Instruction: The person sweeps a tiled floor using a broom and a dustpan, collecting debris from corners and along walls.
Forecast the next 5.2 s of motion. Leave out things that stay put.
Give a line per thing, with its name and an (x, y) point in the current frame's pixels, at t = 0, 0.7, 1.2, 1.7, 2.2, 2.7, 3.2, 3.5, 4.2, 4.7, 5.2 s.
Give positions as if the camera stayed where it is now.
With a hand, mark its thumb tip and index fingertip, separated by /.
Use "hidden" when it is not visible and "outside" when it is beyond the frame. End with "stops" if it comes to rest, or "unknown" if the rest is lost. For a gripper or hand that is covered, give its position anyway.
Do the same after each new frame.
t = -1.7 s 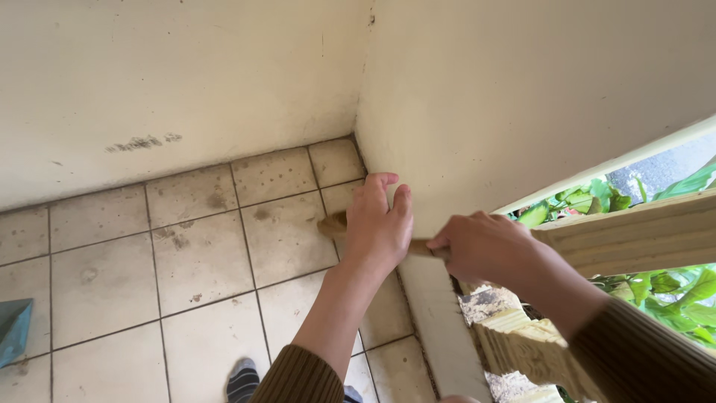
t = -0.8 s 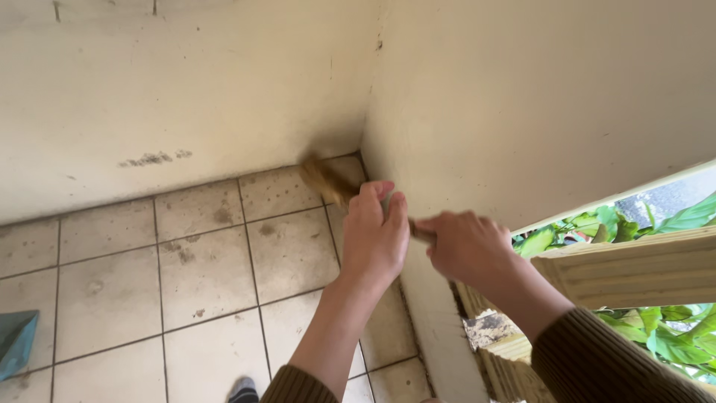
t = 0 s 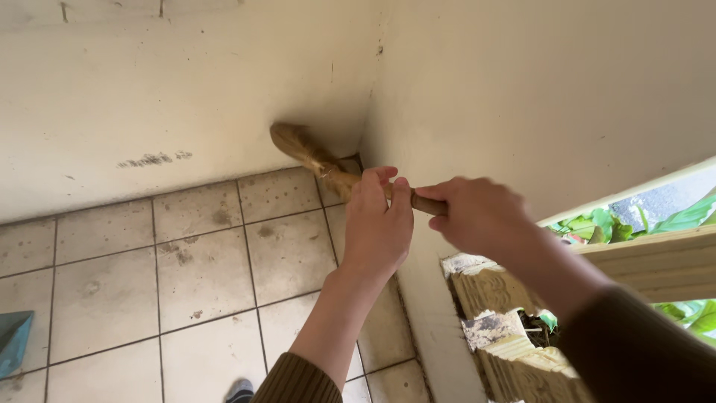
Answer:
straw broom with wooden handle: (336, 179) (332, 221) (299, 170) (367, 227) (295, 151) (388, 218) (311, 155) (342, 175) (292, 178) (139, 192) outside
left hand: (402, 179)/(392, 173) (395, 187)/(389, 180) (350, 158)/(349, 152) (349, 174)/(349, 167) (350, 156)/(350, 151) (367, 176)/(376, 162) (385, 205)/(387, 169) (377, 233)/(381, 202) (371, 202)/(366, 184) (257, 173)/(239, 173) (138, 168)/(122, 168)
right hand: (430, 225)/(420, 191) (491, 268)/(483, 242) (367, 214)/(364, 215) (429, 242)/(422, 242) (355, 187)/(350, 201) (432, 224)/(426, 229) (386, 167)/(379, 173) (387, 198)/(386, 205) (375, 165)/(373, 178) (214, 125)/(227, 129) (85, 108)/(81, 121)

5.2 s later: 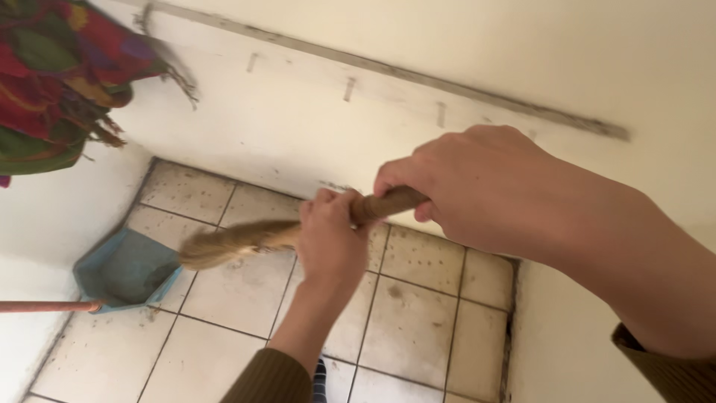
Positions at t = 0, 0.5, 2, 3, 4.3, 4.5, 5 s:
straw broom with wooden handle: (274, 237) (213, 172) (246, 178) (334, 203) (193, 171) (161, 163) (266, 206)
left hand: (378, 219)/(363, 209) (316, 174)/(269, 159) (349, 171)/(334, 167) (406, 203)/(396, 194) (285, 169)/(282, 166) (251, 169)/(248, 166) (344, 202)/(334, 199)
right hand: (424, 218)/(400, 211) (347, 169)/(307, 160) (378, 163)/(340, 158) (420, 184)/(392, 180) (320, 159)/(276, 150) (284, 161)/(239, 156) (344, 185)/(326, 196)

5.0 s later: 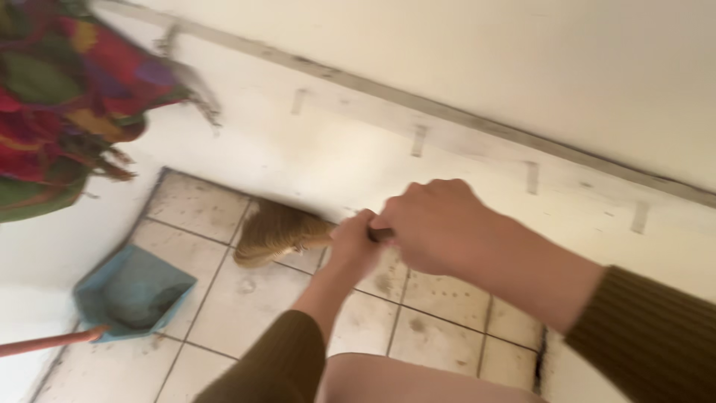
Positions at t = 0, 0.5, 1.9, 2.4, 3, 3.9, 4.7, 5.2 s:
straw broom with wooden handle: (310, 238) (481, 292) (571, 361) (634, 355) (580, 397) (576, 386) (622, 336) outside
left hand: (392, 236)/(379, 231) (577, 306)/(564, 295) outside outside outside outside outside outside
right hand: (420, 237)/(391, 243) (656, 327)/(602, 312) outside outside outside outside outside outside

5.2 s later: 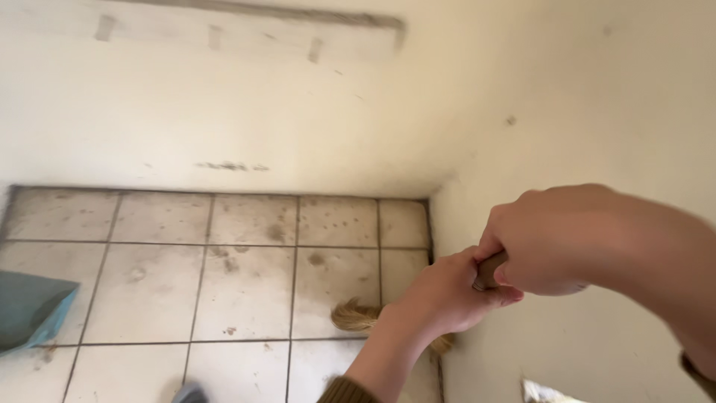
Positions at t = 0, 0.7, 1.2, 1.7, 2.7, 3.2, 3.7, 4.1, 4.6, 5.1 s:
straw broom with wooden handle: (367, 318) outside outside outside (236, 264) (453, 245) (432, 305) outside outside outside
blue dustpan with long orange handle: (31, 311) (31, 311) (31, 311) (23, 324) (245, 339) (277, 321) (309, 332) (303, 326) (355, 376) (354, 380)
left hand: (520, 301)/(502, 268) (88, 237)/(39, 211) outside outside (49, 349)/(66, 353) (354, 382)/(345, 380) outside/(398, 399) outside/(387, 393) outside outside
right hand: (512, 276)/(491, 260) (64, 182)/(99, 184) (29, 220)/(29, 236) (69, 217)/(65, 228) (364, 279)/(375, 244) (513, 336)/(519, 311) outside/(492, 376) outside outside outside

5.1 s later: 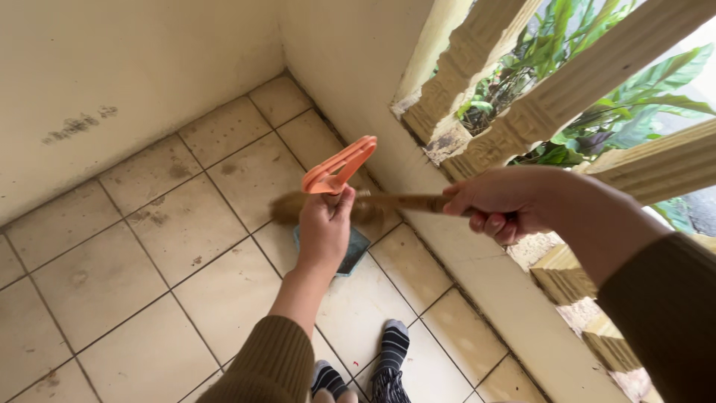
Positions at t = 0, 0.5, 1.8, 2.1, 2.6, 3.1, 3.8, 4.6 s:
straw broom with wooden handle: (375, 203) (337, 131) (332, 192) (310, 218) (286, 113) (402, 211) (321, 112) (472, 217)
blue dustpan with long orange handle: (350, 251) (327, 252) (322, 255) (320, 267) (295, 253) (323, 268) (302, 257) (285, 262)
left hand: (348, 189)/(346, 202) (316, 192)/(310, 211) (296, 204)/(300, 210) (292, 205)/(292, 204) (340, 206)/(341, 221) (386, 219)/(378, 220) (285, 262)/(293, 270) (449, 243)/(409, 204)
right hand: (449, 208)/(442, 201) (463, 135)/(425, 125) (398, 197)/(381, 193) (399, 208)/(360, 205) (408, 116)/(370, 100) (465, 196)/(462, 199) (428, 120)/(405, 106) (547, 198)/(529, 189)

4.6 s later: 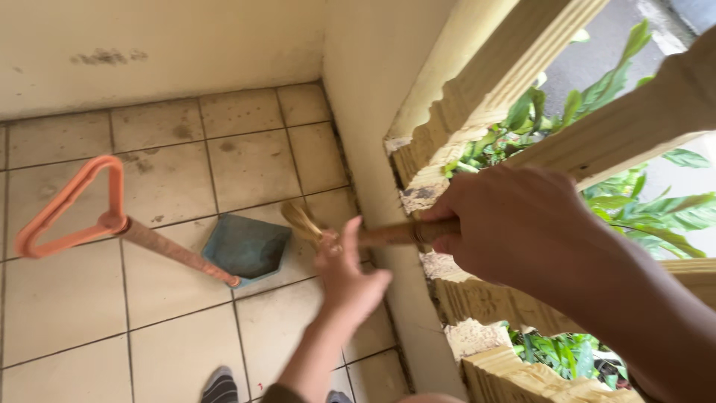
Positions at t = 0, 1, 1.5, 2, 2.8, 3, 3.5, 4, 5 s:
straw broom with wooden handle: (369, 236) (378, 184) (309, 76) (324, 115) (329, 84) (340, 147) (381, 64) (333, 102) (323, 82)
left hand: (376, 275)/(353, 223) (404, 195)/(398, 198) (383, 84)/(369, 83) (388, 138)/(381, 138) (383, 117)/(379, 119) (400, 171)/(394, 169) (408, 94)/(398, 100) (380, 131)/(376, 134) (378, 107)/(374, 115)
right hand: (439, 243)/(433, 233) (381, 114)/(402, 139) (389, 1)/(394, 42) (369, 47)/(365, 77) (382, 63)/(378, 93) (387, 83)/(383, 110) outside (376, 61)/(374, 90) (375, 46)/(372, 74)

